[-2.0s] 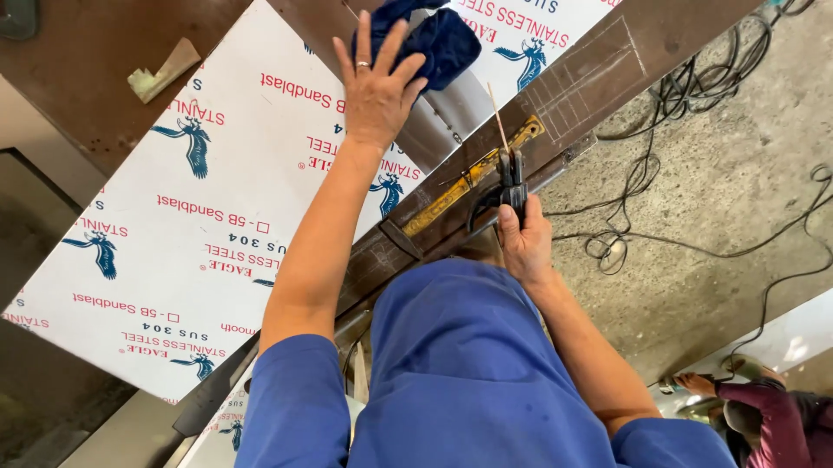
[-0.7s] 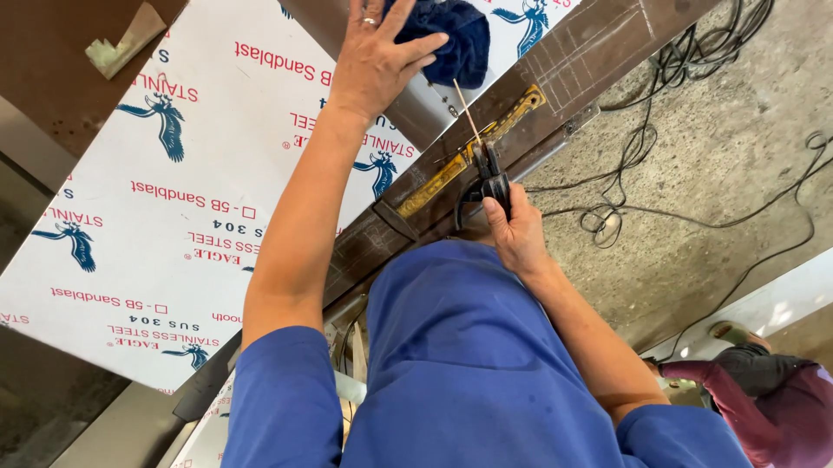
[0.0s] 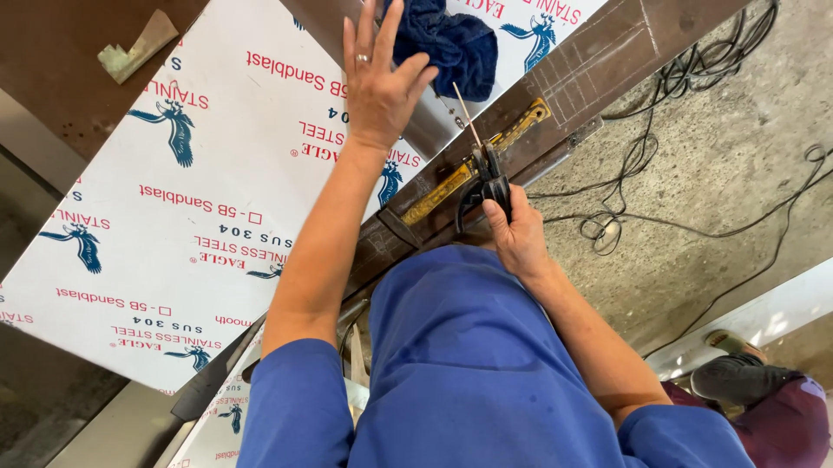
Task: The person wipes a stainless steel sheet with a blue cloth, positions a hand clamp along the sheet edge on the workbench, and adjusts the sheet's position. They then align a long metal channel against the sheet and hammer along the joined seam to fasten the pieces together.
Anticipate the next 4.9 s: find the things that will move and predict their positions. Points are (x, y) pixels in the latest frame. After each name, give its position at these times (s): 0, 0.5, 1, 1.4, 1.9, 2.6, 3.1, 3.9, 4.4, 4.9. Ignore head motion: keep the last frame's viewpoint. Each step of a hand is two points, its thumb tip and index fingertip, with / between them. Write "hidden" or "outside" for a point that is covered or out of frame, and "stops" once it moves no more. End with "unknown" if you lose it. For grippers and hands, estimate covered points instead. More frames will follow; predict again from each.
dark blue cloth: (449, 47) (449, 47) (449, 47) (449, 47) (449, 47) (449, 47) (449, 47) (449, 47) (449, 47) outside
black welding electrode holder: (493, 186) (493, 186) (487, 185) (486, 182) (503, 172) (524, 164) (535, 161) (520, 146) (515, 127) (482, 86)
left hand: (433, 75)/(428, 63) (421, 73)/(434, 62) (420, 81)/(414, 69) (456, 203)/(458, 190) (456, 170)/(450, 139) (469, 141)/(459, 97) outside (402, 6)/outside (433, 15)/outside (420, 25)/outside
right hand: (488, 203)/(495, 191) (486, 203)/(493, 194) (483, 203)/(489, 192) (483, 200)/(489, 189) (496, 193)/(501, 185) (513, 183)/(517, 187) (525, 181)/(527, 185) (513, 166)/(516, 172) (507, 151)/(509, 159) (477, 113)/(482, 126)

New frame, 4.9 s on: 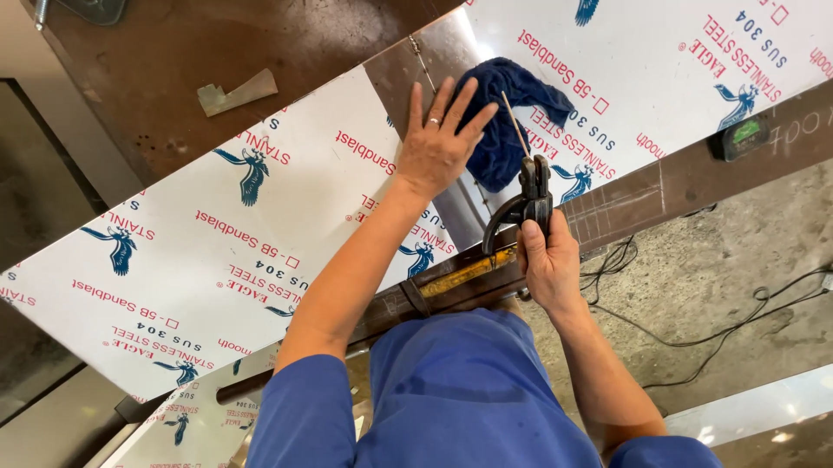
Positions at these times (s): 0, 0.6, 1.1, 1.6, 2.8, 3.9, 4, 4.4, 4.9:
dark blue cloth: (500, 117) (473, 58) stops
black welding electrode holder: (535, 200) (515, 186) (452, 149) (440, 147) stops
left hand: (483, 132)/(496, 98) (439, 82)/(417, 39) (403, 159)/(417, 155) (401, 163)/(417, 160) (400, 163)/(415, 161) stops
right hand: (528, 222)/(526, 231) (508, 206)/(507, 218) (446, 170)/(455, 175) (433, 166)/(446, 168) stops

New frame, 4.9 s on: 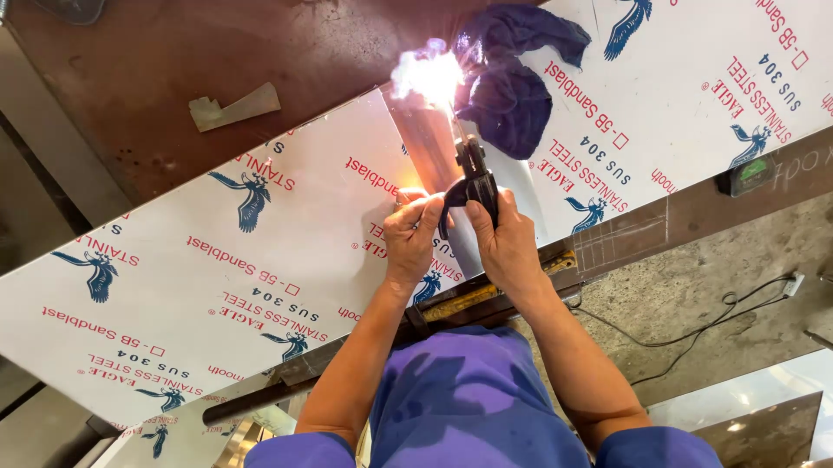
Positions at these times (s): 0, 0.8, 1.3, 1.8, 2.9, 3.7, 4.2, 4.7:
dark blue cloth: (505, 81) (505, 81) (505, 81) (505, 81) (492, 83) (485, 81) (484, 101) (478, 102)
black welding electrode holder: (478, 182) (478, 183) (482, 185) (479, 185) (630, 217) (719, 228) (814, 162) (726, 259)
left hand: (440, 200)/(452, 200) (444, 202)/(454, 201) (444, 205)/(454, 204) (445, 203)/(454, 203) (487, 90)/(491, 68) (488, 78)/(488, 64) (488, 109)/(491, 93) (478, 115)/(487, 97)
right hand: (472, 203)/(482, 198) (472, 205)/(481, 201) (474, 207)/(482, 200) (473, 205)/(481, 200) (614, 234)/(606, 242) (699, 242)/(715, 230) (764, 176)/(823, 166) (704, 267)/(718, 261)

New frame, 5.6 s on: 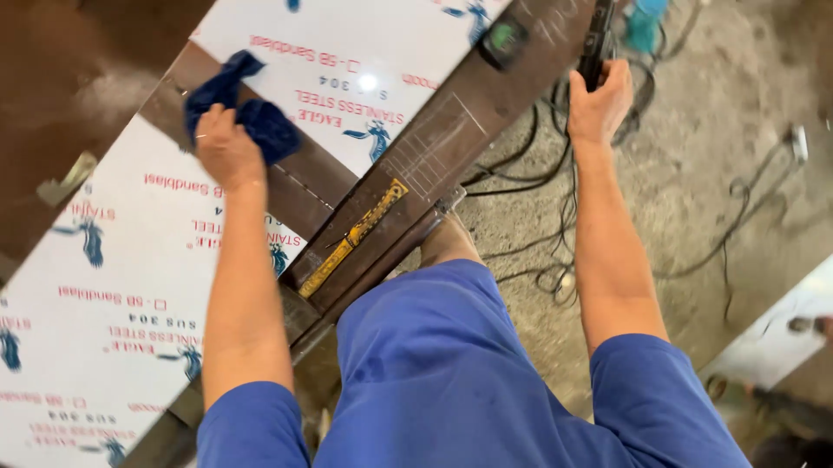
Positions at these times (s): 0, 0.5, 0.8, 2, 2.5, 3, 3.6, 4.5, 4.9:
dark blue cloth: (242, 113) (259, 147) (225, 134) (245, 278) (256, 311) (237, 327) stops
black welding electrode holder: (596, 47) (573, 3) (582, 11) (553, 58) stops
stainless steel sheet with printed white film: (247, 143) (247, 143) (247, 143) (247, 143) (247, 143) (233, 156) (227, 161) (196, 164) (223, 171)
left hand: (238, 127)/(230, 112) (265, 158)/(233, 141) (222, 140)/(193, 126) (238, 307)/(225, 301) (230, 329)/(226, 325) (271, 247)/(285, 234) (264, 247)/(276, 238) (171, 380)/(178, 374) (183, 355)/(199, 339)
right hand: (574, 68)/(602, 66) (553, 22)/(578, 20) (568, 31)/(591, 30) (428, 115)/(437, 99) (331, 188)/(342, 175) (342, 150)/(344, 152) (342, 153)/(346, 155) (408, 122)/(412, 124) (449, 103)/(446, 105)

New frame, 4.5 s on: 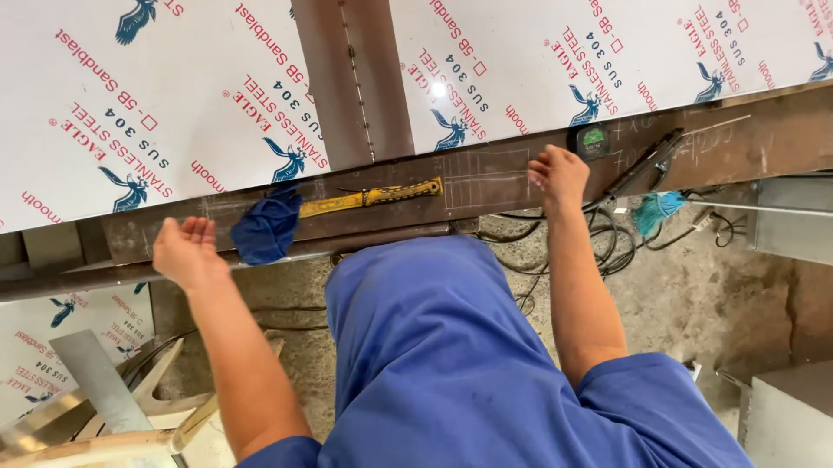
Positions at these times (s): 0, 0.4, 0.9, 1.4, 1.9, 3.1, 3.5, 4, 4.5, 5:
stainless steel sheet with printed white film: (353, 58) (370, 79) (682, 7) stops
silver welding ground clamp: hidden hidden hidden hidden hidden (744, 110) (738, 172) (655, 212) (667, 201) (676, 201)
left hand: (170, 221)/(174, 221) (186, 208)/(203, 207) (244, 187)/(258, 197) (441, 213)/(440, 231) (611, 250)/(596, 255) outside outside (826, 105)/outside stops
right hand: (544, 145)/(540, 149) (581, 152)/(573, 153) (544, 196)/(538, 199) (539, 302)/(538, 302) (738, 257)/(733, 258) outside outside (794, 217)/(788, 222) (821, 220)/(813, 229) (830, 218)/(827, 217)

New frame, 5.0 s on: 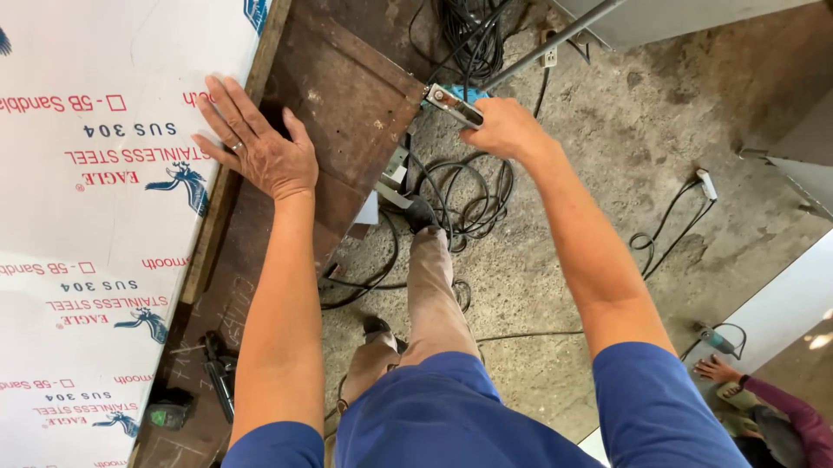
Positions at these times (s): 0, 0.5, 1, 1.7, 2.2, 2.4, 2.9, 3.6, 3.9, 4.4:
silver welding ground clamp: (456, 108) (464, 110) (462, 107) (472, 116) (411, 217) (411, 217) (411, 217) (481, 216) (554, 196) (466, 125)
left hand: (284, 117)/(227, 90) (285, 117)/(228, 89) (281, 115)/(225, 86) (279, 109)/(222, 82) (301, 197)/(267, 178) (297, 228)/(273, 210) (348, 226)/(317, 202) (357, 212)/(325, 175) (360, 217)/(327, 181) (361, 225)/(330, 190)
right hand: (467, 140)/(474, 128) (490, 128)/(496, 109) (468, 136)/(480, 107) (454, 150)/(483, 103) (370, 211)/(377, 200) (389, 252)/(394, 247) (433, 226)/(440, 227) (471, 222)/(475, 223) (537, 219)/(545, 211) (461, 161)/(469, 123)

